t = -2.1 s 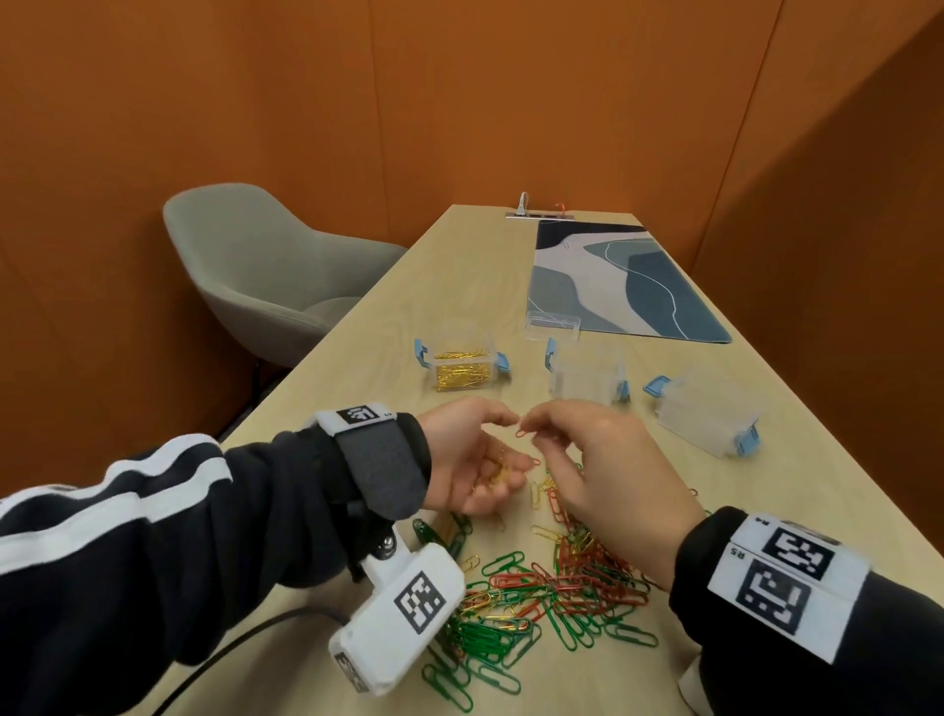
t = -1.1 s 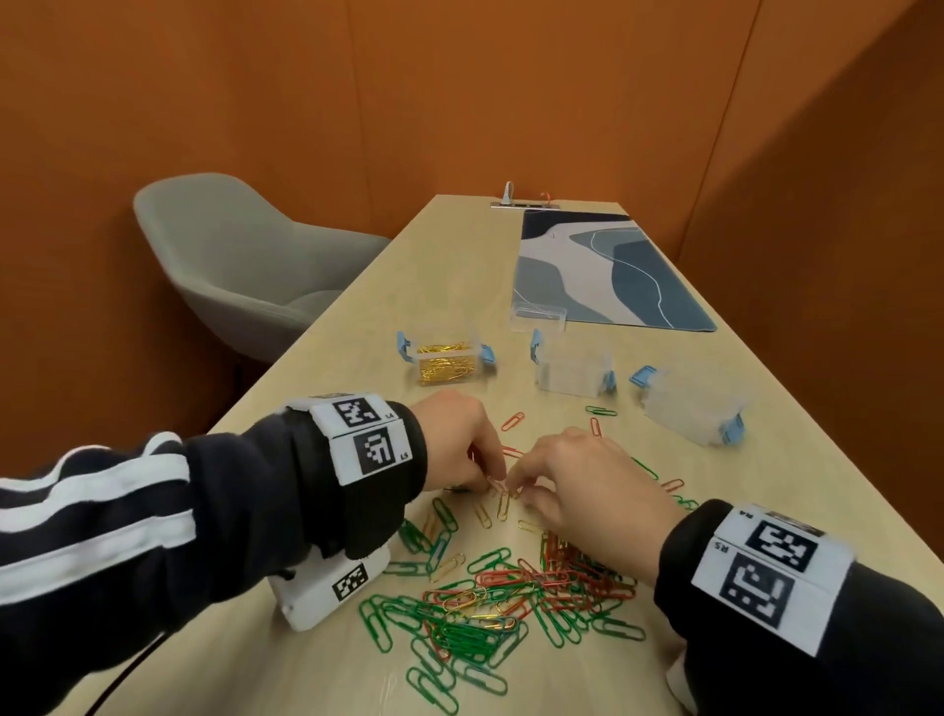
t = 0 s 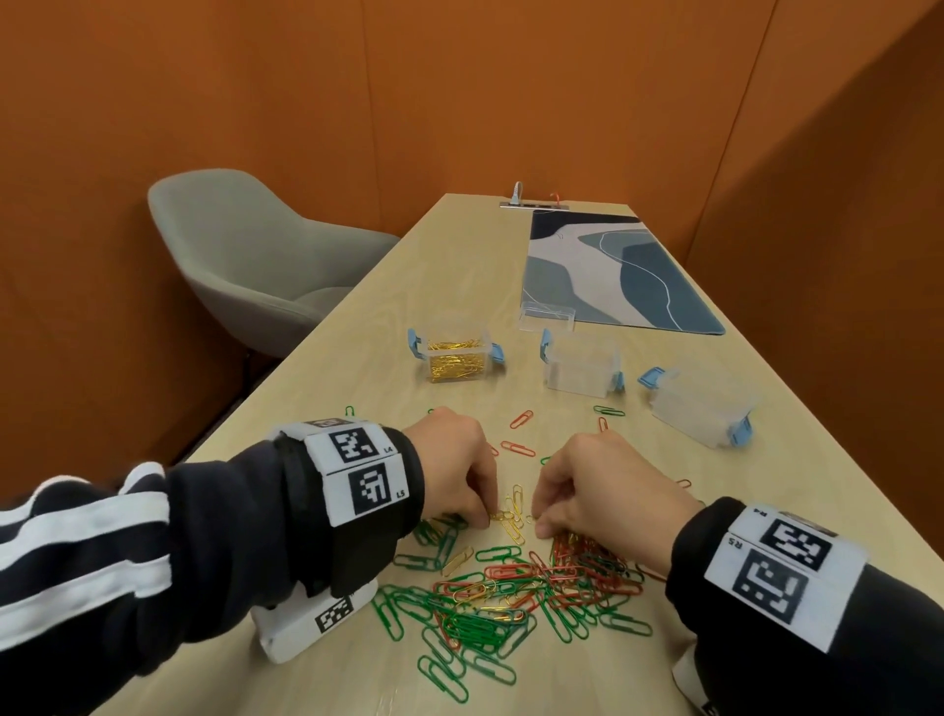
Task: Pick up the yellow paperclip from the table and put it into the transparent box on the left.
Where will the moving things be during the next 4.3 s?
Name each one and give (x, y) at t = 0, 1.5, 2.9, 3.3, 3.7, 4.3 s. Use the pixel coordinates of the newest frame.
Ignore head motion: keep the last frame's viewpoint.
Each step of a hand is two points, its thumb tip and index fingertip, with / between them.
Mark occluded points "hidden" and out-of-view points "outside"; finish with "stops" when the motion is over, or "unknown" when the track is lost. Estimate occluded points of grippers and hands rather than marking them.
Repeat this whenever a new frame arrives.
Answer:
left hand: (495, 516)/(501, 501) (457, 427)/(461, 420) (464, 326)/(468, 341) (489, 327)/(494, 335) (511, 538)/(517, 516) (529, 530)/(538, 518)
right hand: (530, 526)/(525, 509) (510, 502)/(517, 509) (559, 474)/(535, 468) (573, 487)/(568, 458) (562, 526)/(556, 499) (564, 554)/(559, 535)

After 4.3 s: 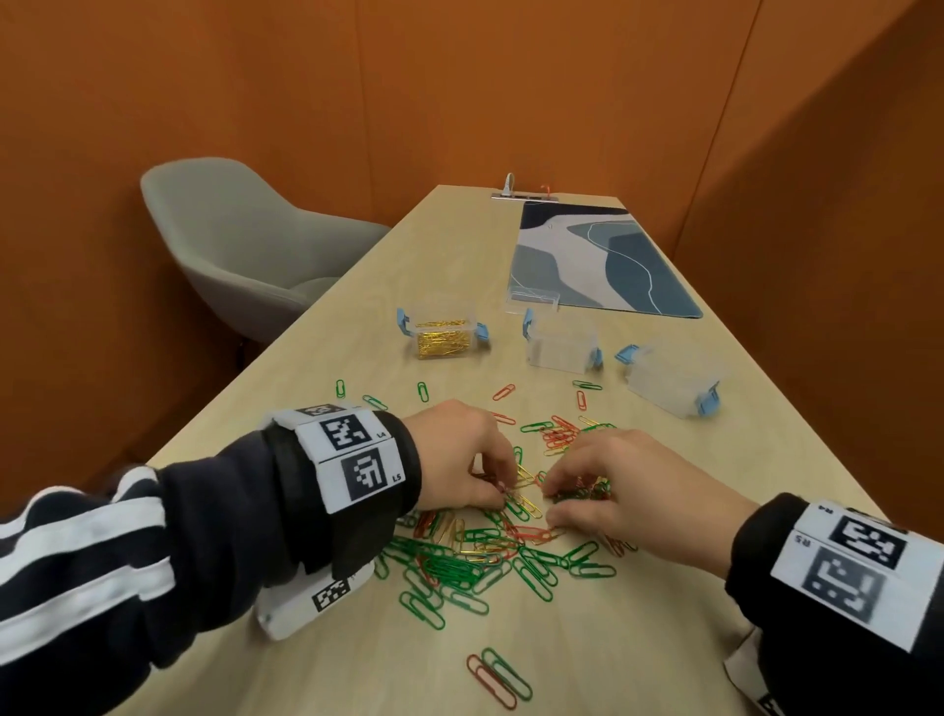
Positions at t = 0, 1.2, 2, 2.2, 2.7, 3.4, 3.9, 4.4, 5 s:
left hand: (506, 486)/(515, 477) (475, 428)/(491, 432) (498, 437)/(491, 429) (506, 458)/(489, 443) (479, 444)/(474, 455) (422, 443)/(429, 427) (476, 455)/(471, 460) (473, 454)/(469, 449) (444, 422)/(435, 427)
right hand: (536, 505)/(533, 491) (542, 452)/(540, 452) (543, 450)/(540, 463) (515, 465)/(519, 462) (534, 457)/(536, 472) (481, 414)/(469, 418) (474, 516)/(484, 503) (512, 452)/(506, 459) (500, 491)/(500, 492)

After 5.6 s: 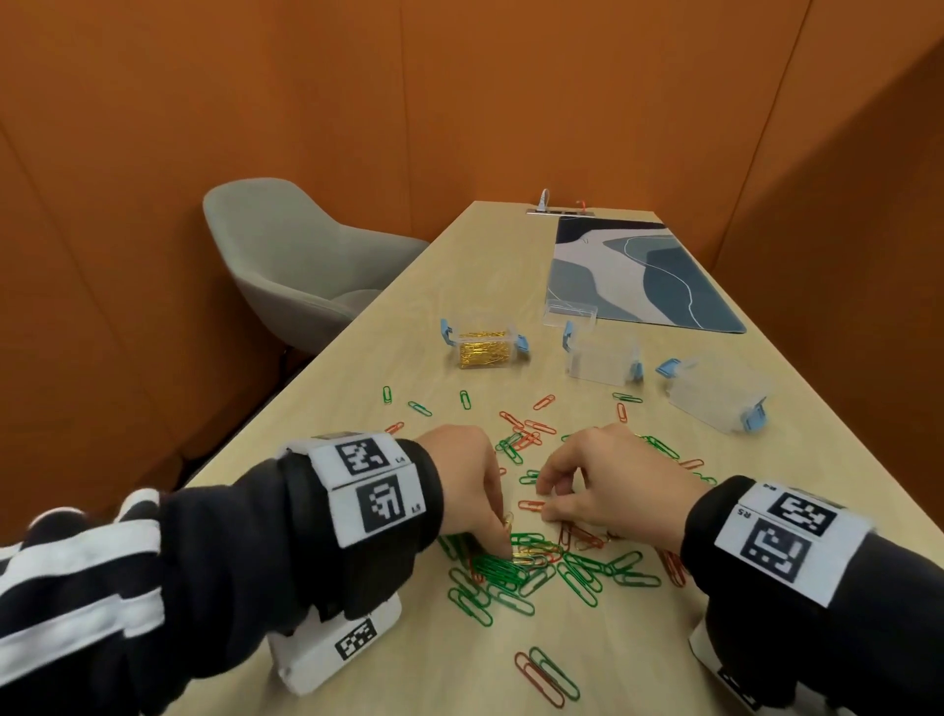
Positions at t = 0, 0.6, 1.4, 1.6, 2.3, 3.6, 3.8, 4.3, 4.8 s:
left hand: (521, 545)/(506, 522) (512, 528)/(497, 513) (497, 486)/(500, 513) (507, 514)/(503, 499) (513, 526)/(498, 525) (543, 491)/(523, 518) (560, 556)/(556, 550) (551, 557)/(550, 542) (546, 541)/(525, 545)
right hand: (531, 505)/(526, 489) (545, 501)/(546, 509) (525, 521)/(511, 514) (541, 502)/(519, 494) (523, 514)/(517, 496) (559, 519)/(554, 525) (579, 528)/(567, 530) (575, 542)/(570, 528) (581, 535)/(585, 547)

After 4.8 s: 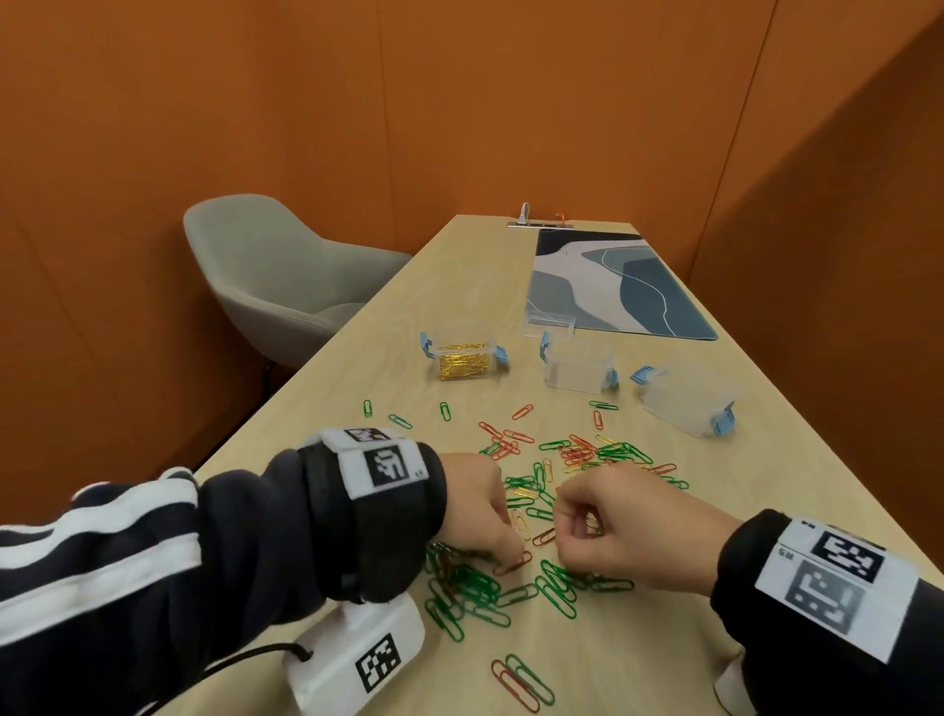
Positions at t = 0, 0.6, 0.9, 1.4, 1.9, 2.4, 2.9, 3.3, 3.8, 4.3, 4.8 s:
left hand: (522, 550)/(503, 554) (506, 447)/(493, 449) (530, 469)/(515, 473) (520, 490)/(522, 479) (514, 496)/(514, 488) (500, 505)/(495, 491) (492, 498)/(487, 484) (519, 470)/(492, 495) (542, 440)/(527, 432) (484, 319)/(483, 318) (449, 475)/(463, 463)
right hand: (556, 542)/(559, 553) (502, 461)/(507, 461) (497, 531)/(521, 526) (558, 485)/(559, 488) (548, 448)/(514, 448) (551, 466)/(559, 465) (546, 462)/(532, 459) (552, 440)/(542, 438) (535, 454)/(520, 440) (551, 516)/(560, 497) (570, 483)/(554, 482)

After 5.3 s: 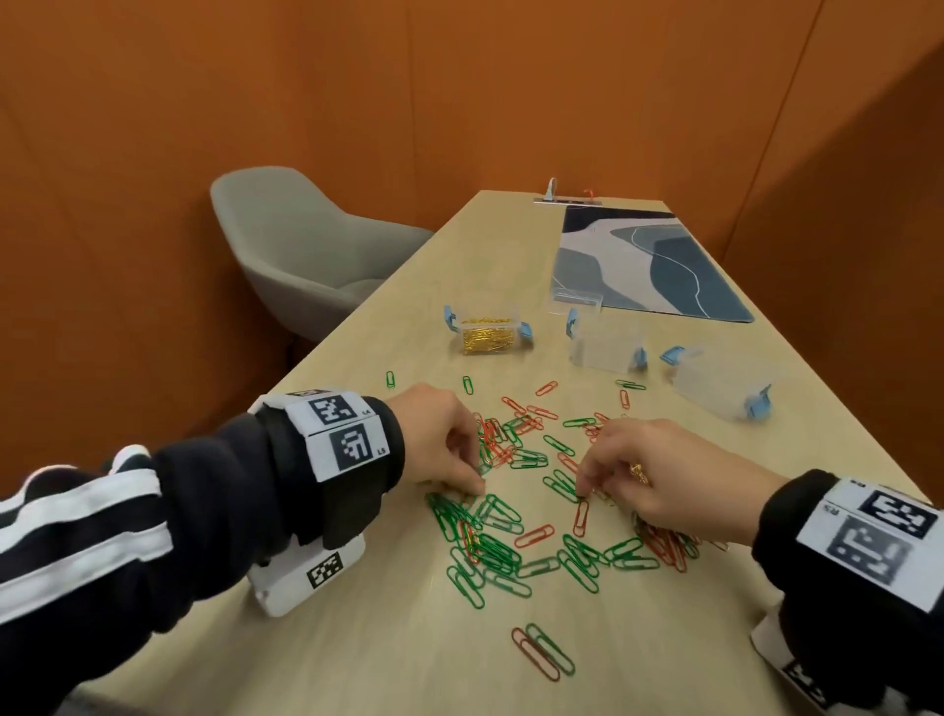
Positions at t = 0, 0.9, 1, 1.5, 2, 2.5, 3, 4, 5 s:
yellow paperclip: hidden hidden hidden (432, 487) (440, 494) (447, 499) hidden hidden hidden
left hand: (484, 480)/(478, 467) (448, 448)/(447, 448) (452, 467)/(451, 463) (417, 439)/(433, 441) (440, 484)/(441, 477) (447, 494)/(446, 493) (446, 506)/(477, 525) (448, 490)/(460, 486) (461, 515)/(458, 510)
right hand: (596, 473)/(567, 489) (507, 446)/(489, 444) (487, 458)/(479, 451) (518, 461)/(531, 460) (502, 447)/(482, 462) (493, 455)/(496, 464) (504, 533)/(467, 543) (480, 507)/(455, 514) (565, 459)/(542, 453)

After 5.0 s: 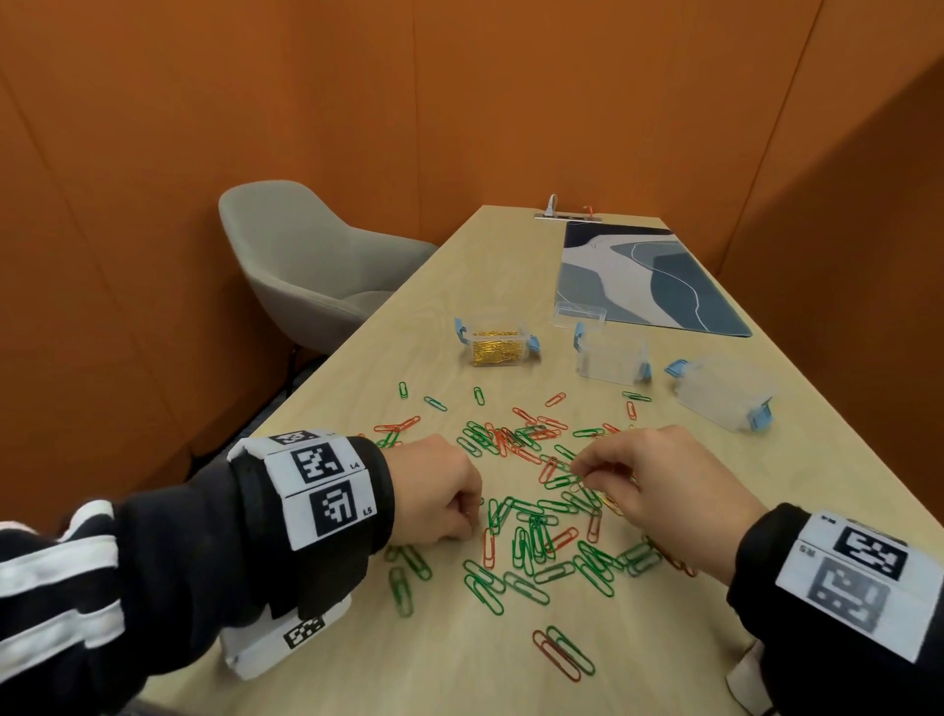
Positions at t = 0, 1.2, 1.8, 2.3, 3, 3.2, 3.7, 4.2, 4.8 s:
bunch of yellow paperclips: hidden hidden hidden (574, 514) hidden hidden hidden hidden (585, 451)
left hand: (480, 522)/(475, 518) (619, 489)/(619, 486) (582, 429)/(579, 429) (598, 476)/(611, 493) (632, 465)/(641, 468) (631, 461)/(628, 468) (666, 486)/(665, 466) (624, 431)/(611, 445) (617, 425)/(631, 453)
right hand: (580, 467)/(558, 461) (623, 524)/(622, 519) (632, 468)/(634, 474) (601, 478)/(584, 474) (694, 485)/(662, 468) (683, 471)/(643, 459) (666, 489)/(652, 464) (666, 459)/(664, 464) (652, 466)/(655, 465)

